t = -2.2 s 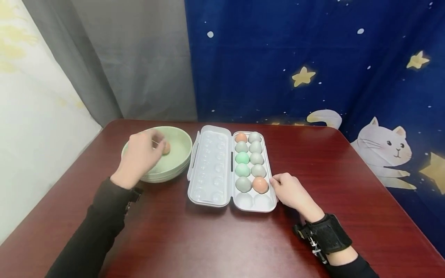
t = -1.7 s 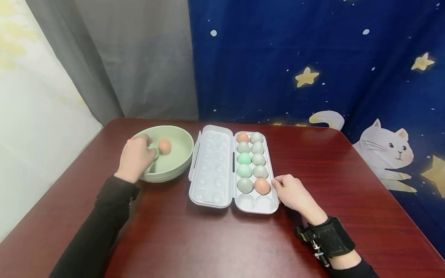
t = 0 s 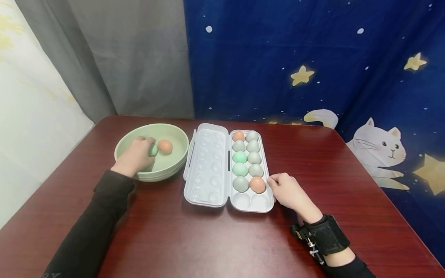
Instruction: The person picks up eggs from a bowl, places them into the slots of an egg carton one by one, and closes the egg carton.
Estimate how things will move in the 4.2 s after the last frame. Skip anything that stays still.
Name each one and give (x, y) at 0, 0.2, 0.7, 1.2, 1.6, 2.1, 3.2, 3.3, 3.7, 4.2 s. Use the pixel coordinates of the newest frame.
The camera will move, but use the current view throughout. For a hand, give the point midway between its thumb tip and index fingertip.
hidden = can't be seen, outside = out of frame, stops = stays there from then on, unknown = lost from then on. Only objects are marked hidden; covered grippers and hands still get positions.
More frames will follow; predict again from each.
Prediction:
green egg: (152, 150) (153, 150) (153, 151) (153, 152) (153, 151) (152, 150) (160, 140) (162, 140) (179, 140) (196, 150)
left hand: (156, 149) (156, 151) (155, 151) (155, 153) (155, 152) (153, 153) (163, 141) (165, 139) (185, 140) (202, 150)

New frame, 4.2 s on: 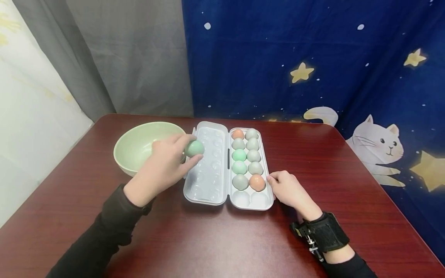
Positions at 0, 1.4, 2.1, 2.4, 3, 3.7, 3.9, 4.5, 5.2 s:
green egg: (195, 148) (243, 187) (242, 193) (243, 194) (243, 199) stops
left hand: (201, 149) (245, 190) (244, 193) (245, 194) (242, 192) (241, 194) (241, 194) (223, 163) (162, 136)

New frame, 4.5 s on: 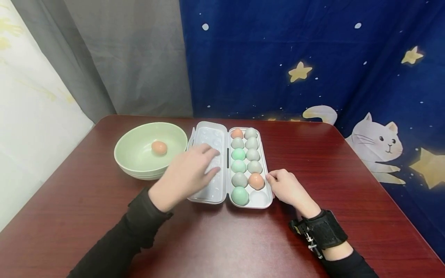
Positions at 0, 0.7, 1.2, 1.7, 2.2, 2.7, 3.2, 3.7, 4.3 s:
left hand: (221, 162) (162, 136) (155, 141) (157, 139) (161, 145) (161, 145) (162, 146) (162, 147) (153, 146)

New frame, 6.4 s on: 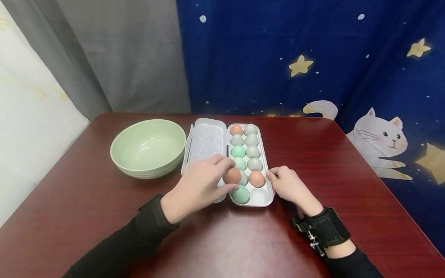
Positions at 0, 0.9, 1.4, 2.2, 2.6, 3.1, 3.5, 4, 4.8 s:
brown egg: (232, 176) (259, 194) (262, 195) stops
left hand: (238, 177) (259, 194) (260, 196) (259, 197) (259, 197) (237, 159) (200, 157) (196, 167) (207, 150)

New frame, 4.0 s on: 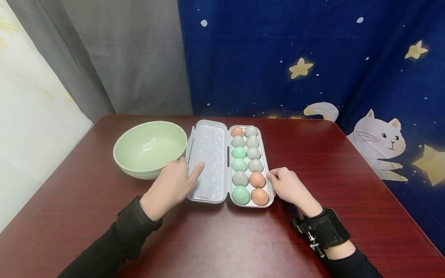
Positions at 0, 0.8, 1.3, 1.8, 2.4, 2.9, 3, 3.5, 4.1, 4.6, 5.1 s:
white plastic egg carton lid: (208, 161) (211, 156) (218, 152) (227, 150) (242, 153) (249, 157) (250, 158) (250, 161) stops
left hand: (197, 168) (207, 152) (216, 149) (228, 148) (245, 162) (252, 167) (251, 165) (250, 158) (253, 162) stops
right hand: (272, 179) (271, 179) (273, 178) (272, 177) (276, 170) (280, 159) (277, 160) (270, 162) (268, 168) (266, 172) (265, 173)

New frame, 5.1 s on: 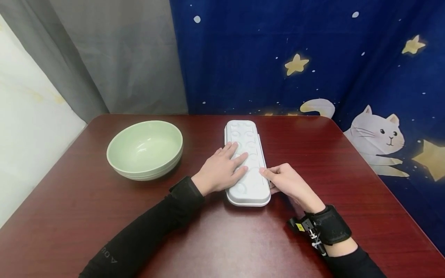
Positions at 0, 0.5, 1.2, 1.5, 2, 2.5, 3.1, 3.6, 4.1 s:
right hand: (263, 173) (264, 176) (265, 176) (265, 148) (253, 144) (255, 144) stops

